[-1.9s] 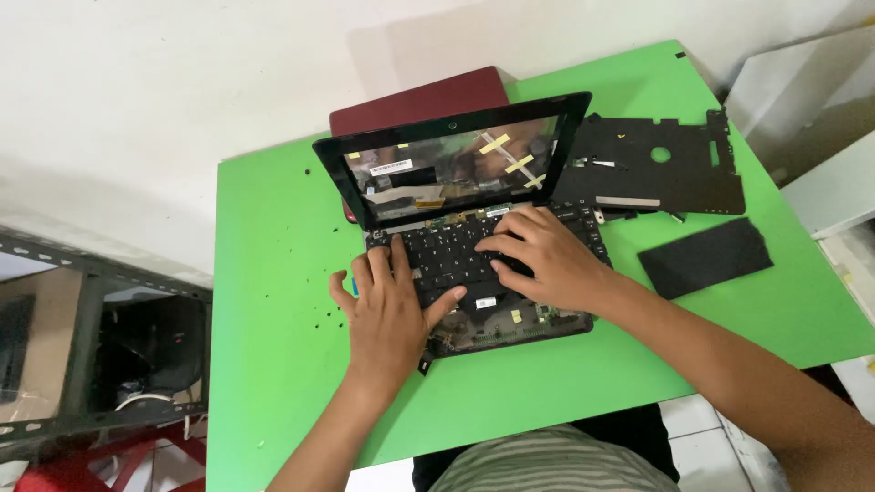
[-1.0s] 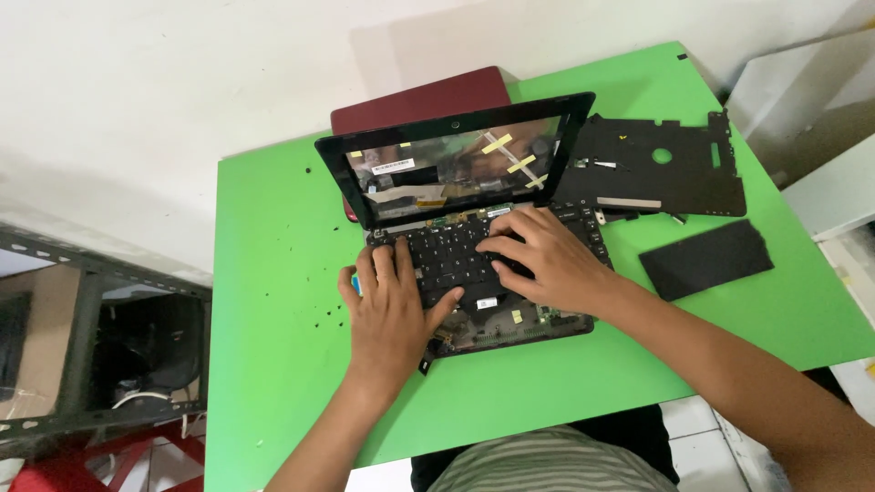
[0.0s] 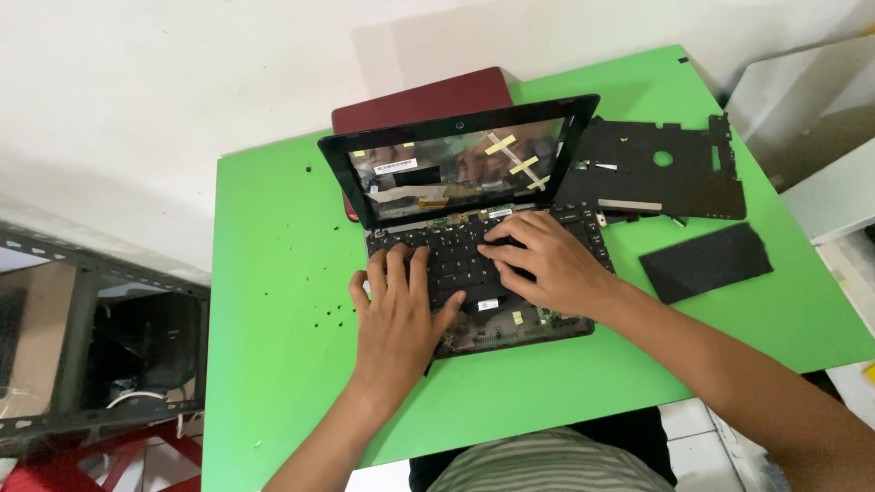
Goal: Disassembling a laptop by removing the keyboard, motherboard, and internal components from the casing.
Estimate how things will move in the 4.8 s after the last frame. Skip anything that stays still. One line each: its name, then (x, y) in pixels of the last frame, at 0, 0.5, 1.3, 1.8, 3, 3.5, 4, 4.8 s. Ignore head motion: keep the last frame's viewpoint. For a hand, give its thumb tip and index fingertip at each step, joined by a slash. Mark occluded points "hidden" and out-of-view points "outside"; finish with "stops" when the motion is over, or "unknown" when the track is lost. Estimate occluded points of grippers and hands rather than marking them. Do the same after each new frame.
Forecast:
left hand: (461, 295)/(421, 255) (463, 299)/(425, 270) (466, 304)/(430, 260) (466, 303)/(442, 258) (466, 303)/(444, 254) (465, 303)/(439, 265) (467, 306)/(466, 287) (472, 301)/(474, 278)
right hand: (497, 261)/(485, 256) (495, 264)/(485, 260) (494, 266)/(486, 258) (496, 265)/(489, 264) (495, 267)/(474, 258) (496, 267)/(478, 265) (498, 274)/(491, 281) (491, 286)/(481, 275)

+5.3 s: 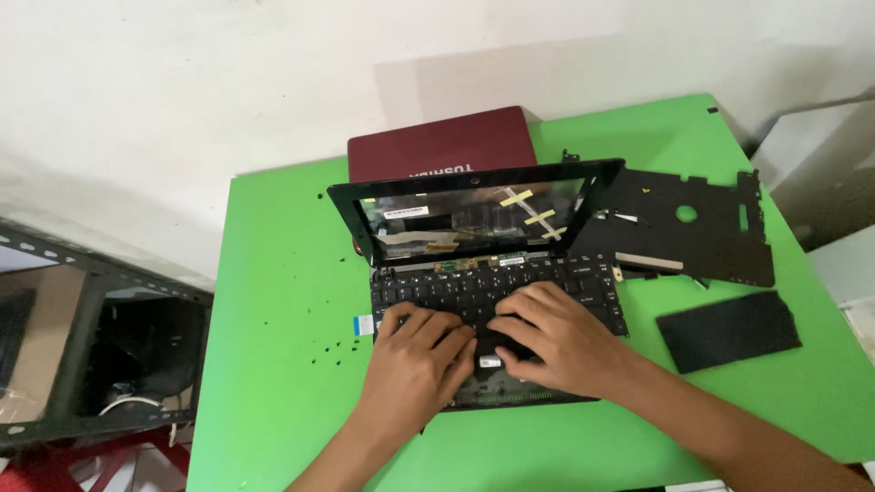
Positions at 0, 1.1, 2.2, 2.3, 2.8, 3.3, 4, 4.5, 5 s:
black laptop keyboard: (498, 305) (502, 320) (515, 303) (513, 301) (511, 298) (500, 306) (492, 319) stops
thin black cloth sheet: hidden hidden hidden hidden hidden hidden (550, 297) (507, 297) (509, 298)
left hand: (476, 342)/(473, 336) (475, 337)/(459, 330) (476, 355)/(457, 330) (473, 351)/(455, 328) (472, 349)/(450, 323) (474, 356)/(453, 321) (476, 369)/(463, 315) stops
right hand: (494, 350)/(490, 326) (499, 348)/(501, 335) (489, 436)/(493, 419) (478, 408)/(470, 394) (491, 374)/(481, 359) (498, 378)/(493, 370) (614, 264)/(581, 247) (507, 313)/(502, 279) (521, 299)/(506, 280)

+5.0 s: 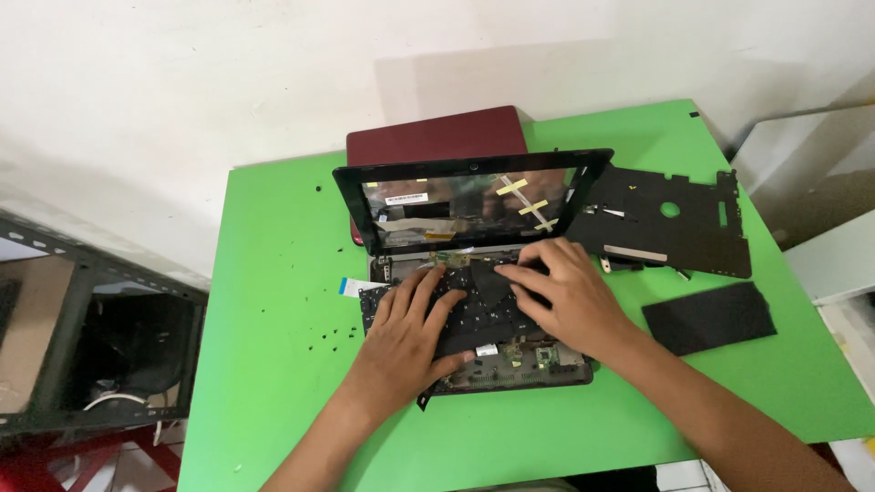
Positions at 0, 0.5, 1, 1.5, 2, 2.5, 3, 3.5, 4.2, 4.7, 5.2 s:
thin black cloth sheet: (503, 284) (514, 289) (529, 278) (526, 299) (537, 305) (552, 279) (543, 305) (555, 310) (571, 316) (573, 280) (526, 313)
right hand: (515, 285)/(501, 267) (520, 289)/(499, 269) (535, 280)/(513, 259) (516, 303)/(506, 290) (515, 308)/(512, 296) (538, 284)/(538, 271) (530, 315)/(530, 307) (536, 319)/(540, 314) (554, 320)/(569, 319) (553, 281)/(557, 274) (515, 320)/(503, 301)

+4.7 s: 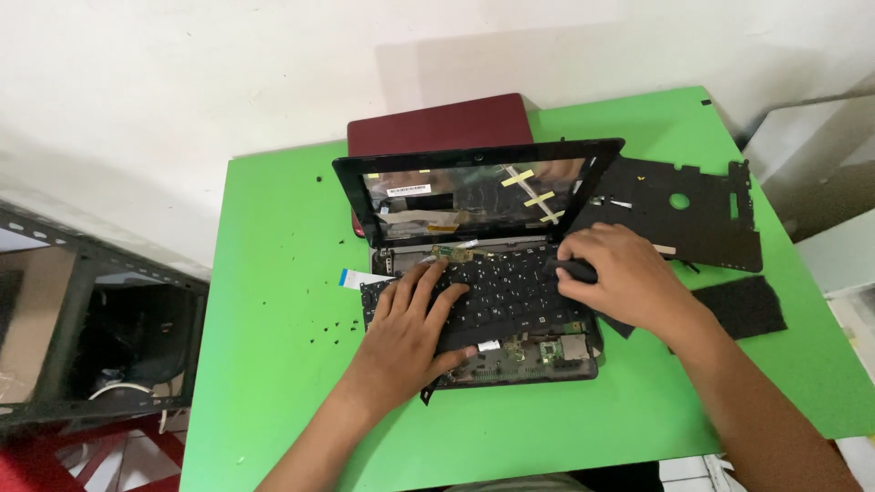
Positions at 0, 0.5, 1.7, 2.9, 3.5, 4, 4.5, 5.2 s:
thin black cloth sheet: (580, 273) (532, 307) (555, 276) (538, 297) (532, 313) (537, 310) (548, 292) (479, 293)
left hand: (476, 348)/(461, 290) (476, 348)/(463, 290) (476, 348)/(463, 289) (476, 348)/(463, 289) (476, 350)/(463, 289) (485, 362)/(461, 290) (456, 352)/(440, 272) (425, 355)/(418, 267)
right hand: (559, 275)/(563, 268) (520, 314)/(508, 295) (538, 277)/(528, 260) (524, 299)/(512, 283) (514, 316)/(500, 298) (516, 312)/(507, 293) (527, 294)/(518, 277) (434, 323)/(427, 309)

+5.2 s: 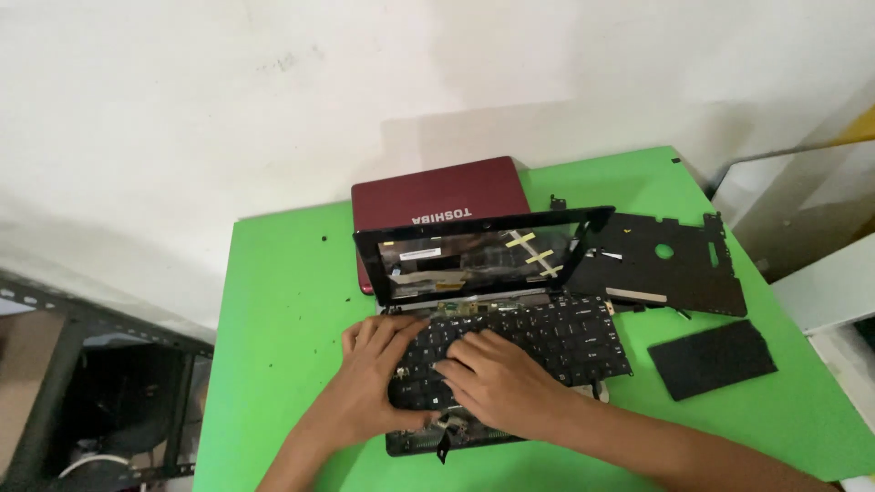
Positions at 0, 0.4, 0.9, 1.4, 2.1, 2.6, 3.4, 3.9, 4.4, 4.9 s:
thin black cloth sheet: (489, 348) (451, 350) hidden hidden hidden hidden hidden hidden hidden hidden
left hand: (440, 414)/(430, 325) (441, 412)/(424, 314) (423, 400)/(408, 314) (423, 407)/(403, 310) (423, 409)/(404, 313) (424, 408)/(406, 315) stops
right hand: (446, 381)/(438, 366) (436, 350)/(433, 341) (420, 366)/(406, 366) (409, 374)/(404, 374) (425, 338)/(426, 340) (435, 346)/(433, 344) (446, 379)/(429, 379) (460, 396)/(452, 394) (469, 378)/(457, 377) (470, 359)/(456, 358)

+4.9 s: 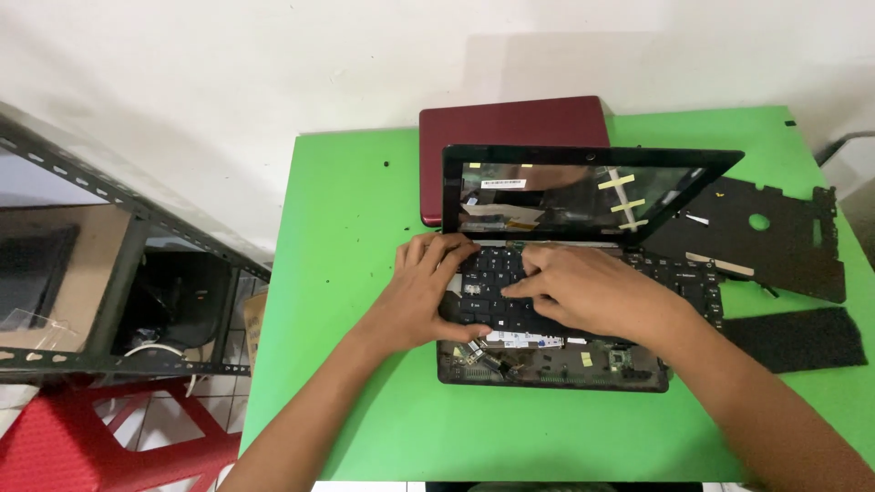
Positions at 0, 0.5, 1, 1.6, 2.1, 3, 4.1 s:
left hand: (485, 338)/(479, 252) (486, 337)/(480, 251) (487, 336)/(482, 251) (489, 336)/(482, 251) (489, 336)/(481, 250) (490, 336)/(483, 252) (499, 326)/(487, 247)
right hand: (539, 301)/(522, 298) (546, 308)/(526, 304) (542, 306)/(523, 301) (544, 306)/(525, 297) (542, 308)/(526, 300) (539, 311)/(524, 302) (509, 270)/(498, 254)

